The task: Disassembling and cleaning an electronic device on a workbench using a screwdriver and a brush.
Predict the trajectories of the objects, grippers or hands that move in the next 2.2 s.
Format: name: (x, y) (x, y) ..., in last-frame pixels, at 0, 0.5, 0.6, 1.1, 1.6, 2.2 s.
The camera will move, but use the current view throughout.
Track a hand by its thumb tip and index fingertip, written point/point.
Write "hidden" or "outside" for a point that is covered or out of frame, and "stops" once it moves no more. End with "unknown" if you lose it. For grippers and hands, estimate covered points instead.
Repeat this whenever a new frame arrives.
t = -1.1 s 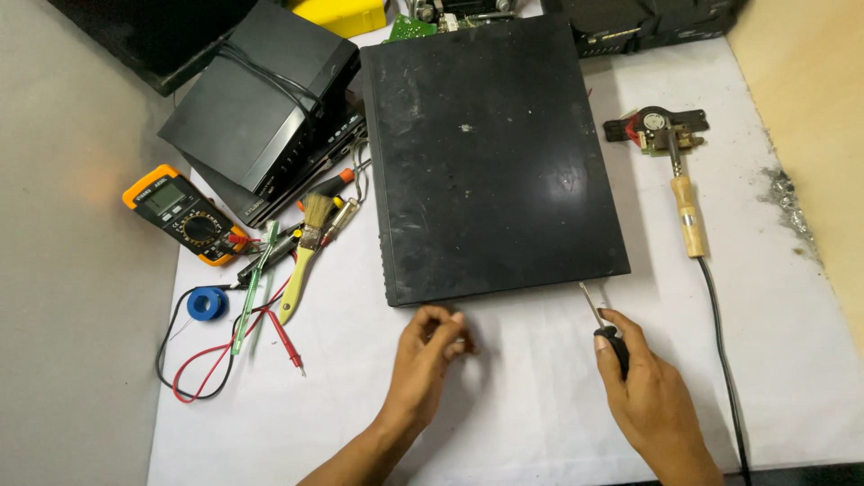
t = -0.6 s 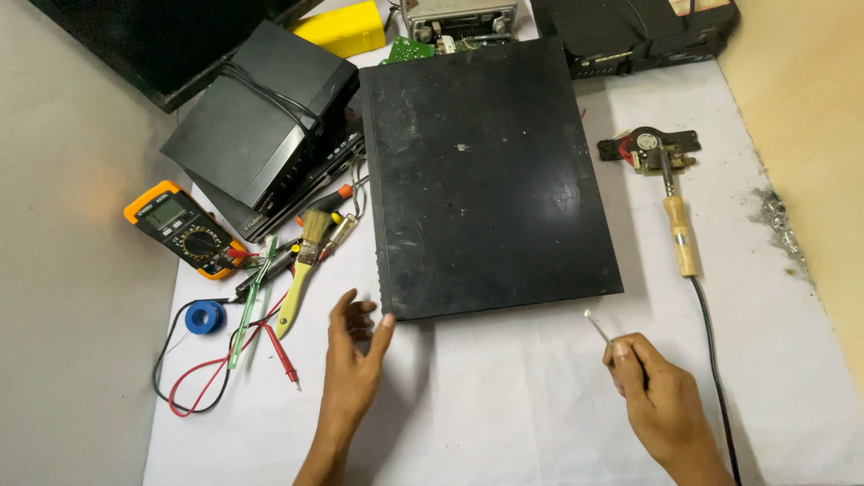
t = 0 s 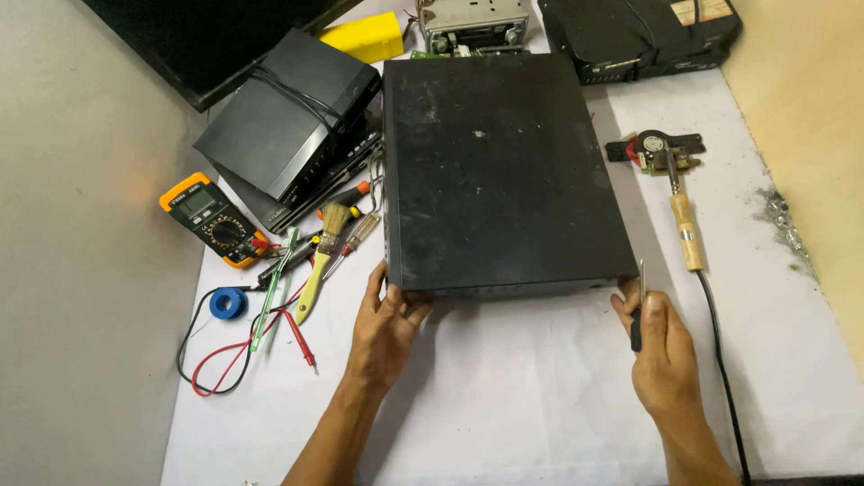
black-handled screwdriver: (639, 311) (637, 313) (623, 317) (454, 356) (446, 348) (446, 347)
left hand: (394, 285)/(401, 257) (385, 270)/(429, 245) (394, 272)/(433, 252) (388, 273)/(431, 255) (386, 272)/(433, 259) (387, 273)/(436, 259)
right hand: (655, 298)/(623, 314) (657, 299)/(625, 315) (640, 312)/(623, 309) (452, 341)/(445, 359) (444, 329)/(436, 345) (444, 329)/(438, 347)

